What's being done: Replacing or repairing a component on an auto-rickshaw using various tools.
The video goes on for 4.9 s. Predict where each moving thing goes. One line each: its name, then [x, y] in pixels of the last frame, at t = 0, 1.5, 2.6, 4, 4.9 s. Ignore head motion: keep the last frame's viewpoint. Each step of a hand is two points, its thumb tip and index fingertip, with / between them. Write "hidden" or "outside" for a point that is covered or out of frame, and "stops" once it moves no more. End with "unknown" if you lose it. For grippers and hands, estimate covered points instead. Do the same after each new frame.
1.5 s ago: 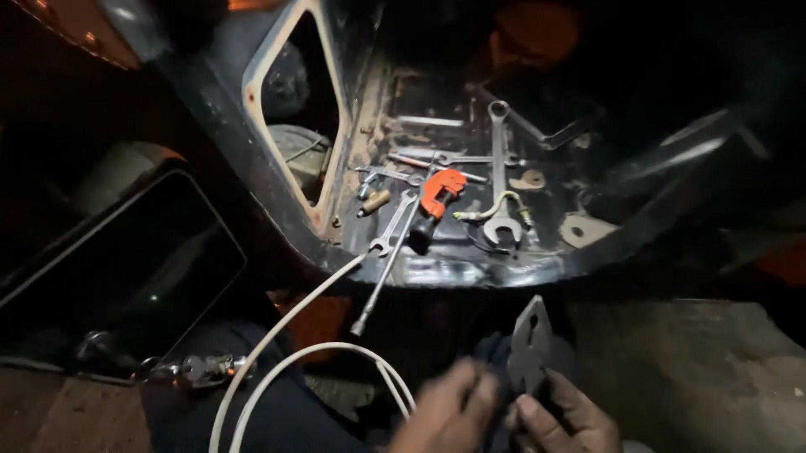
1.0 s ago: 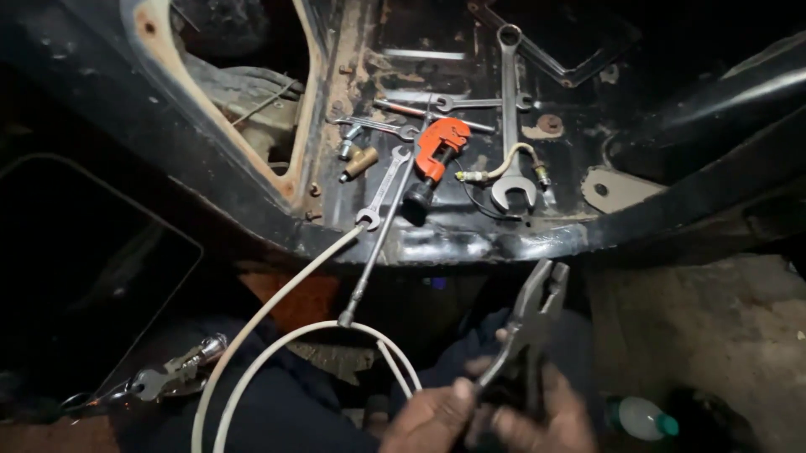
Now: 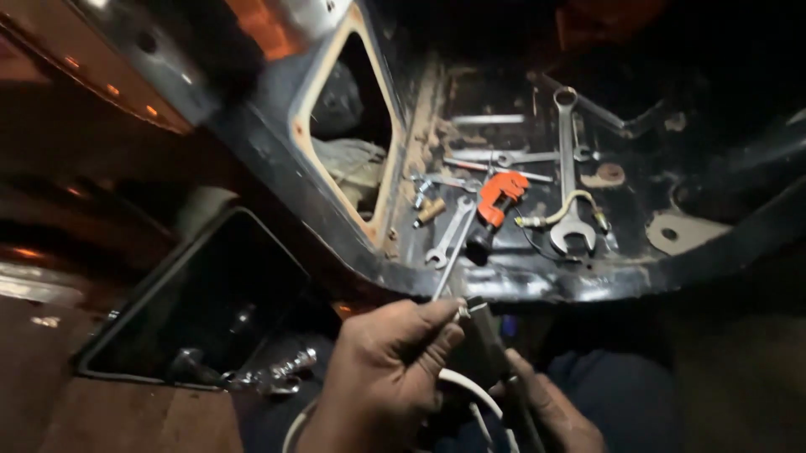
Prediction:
metal combination pliers: [496, 359] [518, 369] [745, 367] outside [722, 390]
coiled white tube: [456, 380] [390, 409] [523, 326] [469, 252] [553, 340]
left hand: [455, 326]/[456, 305] [460, 365]/[458, 347] [418, 438]/[438, 409] [367, 296]/[379, 212] outside
right hand: [514, 418]/[509, 362] [529, 446]/[529, 366] [701, 416]/[699, 424] outside [685, 419]/[686, 435]

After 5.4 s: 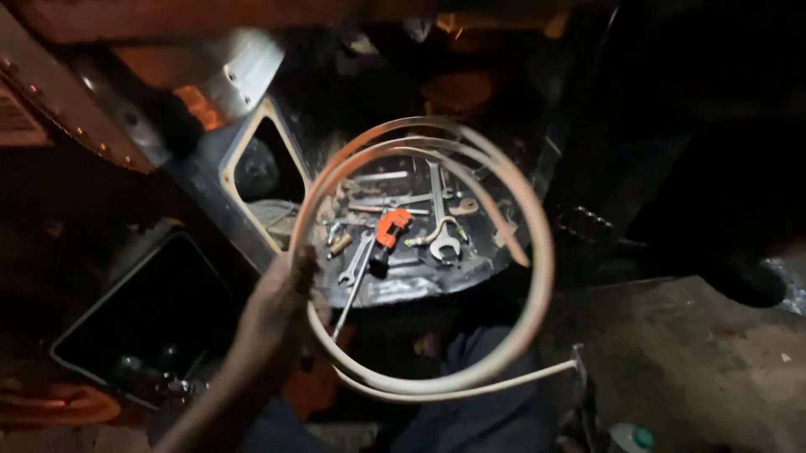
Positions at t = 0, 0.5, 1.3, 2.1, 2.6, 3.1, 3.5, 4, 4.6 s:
metal combination pliers: [583, 393] [588, 389] [484, 267] [429, 343] [421, 325] [438, 183] [460, 185] [438, 190] [438, 190]
coiled white tube: [422, 258] [347, 254] [330, 339] [255, 372] [250, 381] [245, 388] [214, 368] [227, 345] [305, 331]
left hand: [301, 250]/[323, 293] [172, 331]/[169, 301] [239, 375]/[262, 396] [203, 432]/outside unknown
right hand: [550, 410]/[562, 393] [569, 447]/[575, 431] [494, 284]/[476, 277] [453, 361]/[449, 374] [472, 341]/[472, 334] [449, 212]/[468, 213] [458, 200]/[488, 195] [421, 245]/[430, 228] [366, 287]/[372, 287]

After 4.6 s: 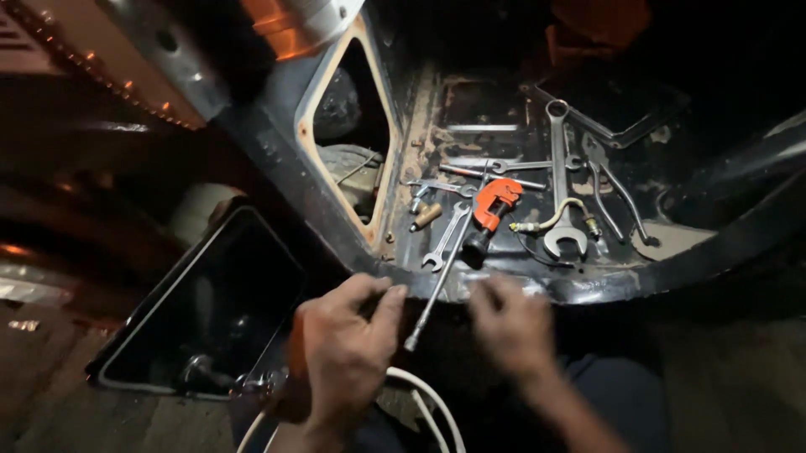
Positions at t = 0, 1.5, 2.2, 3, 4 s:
coiled white tube: [401, 377] [432, 408] [410, 389] [271, 436] [444, 415]
orange pipe cutter: [491, 209] [447, 348] [465, 342] [453, 372] [425, 378]
left hand: [398, 285]/[397, 289] [404, 342]/[407, 333] [412, 341]/[413, 330] [428, 366]/[422, 351] [386, 362]/[399, 349]
right hand: [459, 287]/[463, 284] [512, 419]/[464, 392] [538, 383]/[485, 383] [473, 382]/[460, 349] [559, 315]/[563, 291]

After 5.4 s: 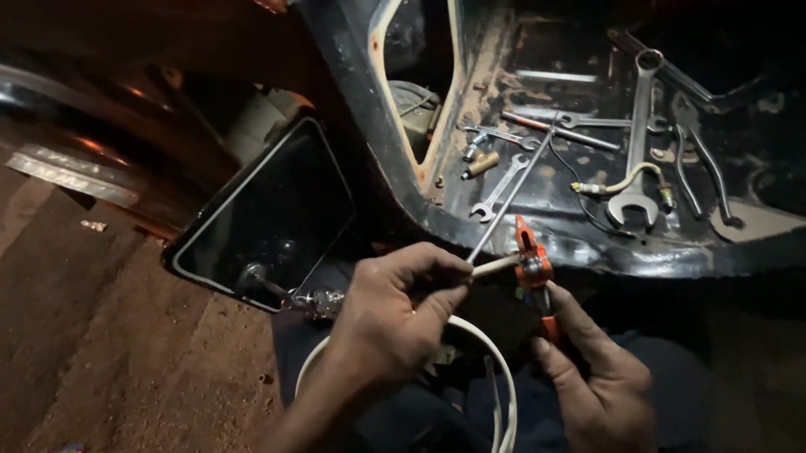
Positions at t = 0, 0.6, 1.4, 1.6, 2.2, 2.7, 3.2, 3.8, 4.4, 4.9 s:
coiled white tube: [463, 327] [463, 338] [476, 346] [467, 343] [462, 346] [450, 342] [455, 344] [424, 329] [439, 341] [298, 378]
orange pipe cutter: [536, 279] [538, 275] [541, 293] [532, 290] [488, 301] [491, 293] [500, 296] [502, 298] [490, 301] [479, 292]
left hand: [459, 288]/[469, 276] [463, 285]/[467, 278] [493, 252]/[513, 246] [488, 250]/[506, 245] [452, 292]/[454, 274] [445, 289]/[455, 280] [450, 289]/[462, 266] [468, 263]/[483, 245] [471, 292]/[467, 264] [453, 312]/[447, 290]
right hand: [541, 343]/[549, 288] [563, 354]/[556, 291] [602, 362]/[600, 328] [604, 340]/[584, 316] [527, 350]/[509, 289] [522, 361]/[509, 298] [528, 373]/[523, 304] [559, 389]/[570, 331] [521, 372]/[520, 305] [509, 365]/[507, 297]

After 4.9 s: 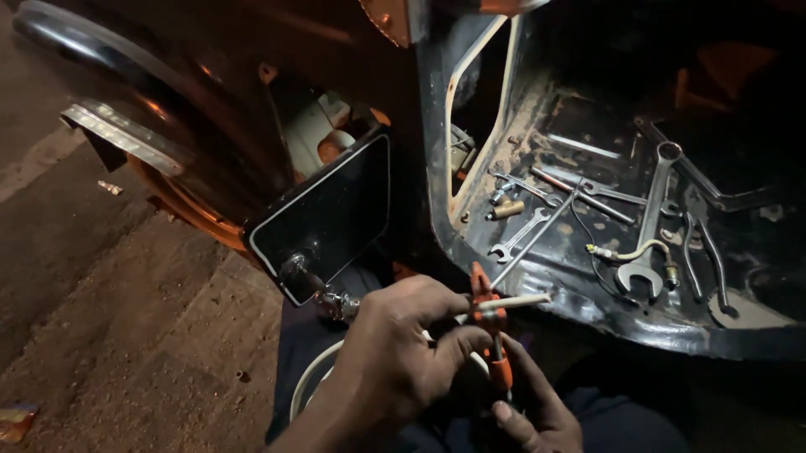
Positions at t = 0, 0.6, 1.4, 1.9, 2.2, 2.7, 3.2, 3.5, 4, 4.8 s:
coiled white tube: [327, 359] [339, 361] [347, 365] [353, 365] [343, 369] [347, 374] [347, 373] [353, 375] [353, 374] [356, 395]
orange pipe cutter: [492, 330] [503, 340] [499, 346] [509, 351] [502, 350] [507, 350] [508, 350] [511, 358] [523, 362] [566, 363]
left hand: [483, 336]/[478, 316] [494, 346]/[488, 333] [494, 346]/[488, 337] [500, 354]/[491, 346] [494, 359]/[490, 351] [502, 353]/[482, 354] [503, 353]/[487, 355] [506, 361]/[492, 352] [521, 363]/[502, 349] [520, 403]/[532, 393]
right hand: [497, 408]/[506, 345] [508, 417]/[520, 355] [495, 448]/[515, 398] [539, 448]/[533, 410] [520, 440]/[529, 396] [524, 438]/[539, 397] [554, 443]/[520, 392] outside/[525, 407] outside/[547, 400] [550, 247]/[542, 231]

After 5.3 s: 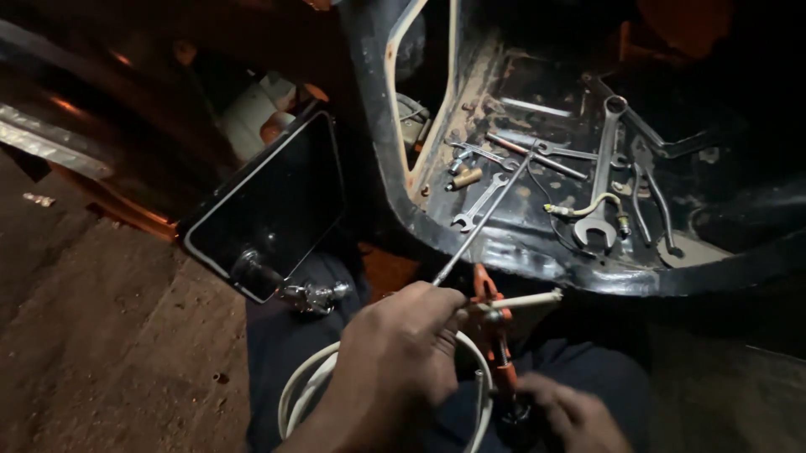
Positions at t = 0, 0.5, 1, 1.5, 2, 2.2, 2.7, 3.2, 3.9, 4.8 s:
coiled white tube: [321, 362] [328, 360] [316, 365] [318, 356] [328, 351] [325, 358] [335, 342] [354, 328] [367, 315] [370, 303]
orange pipe cutter: [495, 330] [521, 341] [498, 305] [486, 327] [502, 323] [503, 333] [531, 330] [532, 324] [535, 318] [529, 310]
left hand: [459, 316]/[463, 305] [466, 336]/[477, 317] [475, 340]/[476, 323] [466, 299]/[463, 298] [504, 324]/[486, 310] [495, 339]/[480, 324] [493, 318]/[464, 320] [525, 319]/[525, 302] [536, 305]/[540, 288] [528, 287]/[519, 275]
right hand: [538, 396]/[515, 388] [598, 430]/[594, 393] [503, 276]/[481, 277] [549, 424]/[526, 415] [503, 437]/[525, 373] [524, 405]/[499, 332] [512, 397]/[521, 321] [527, 388]/[529, 307] [514, 371]/[545, 309] [517, 360]/[537, 309]

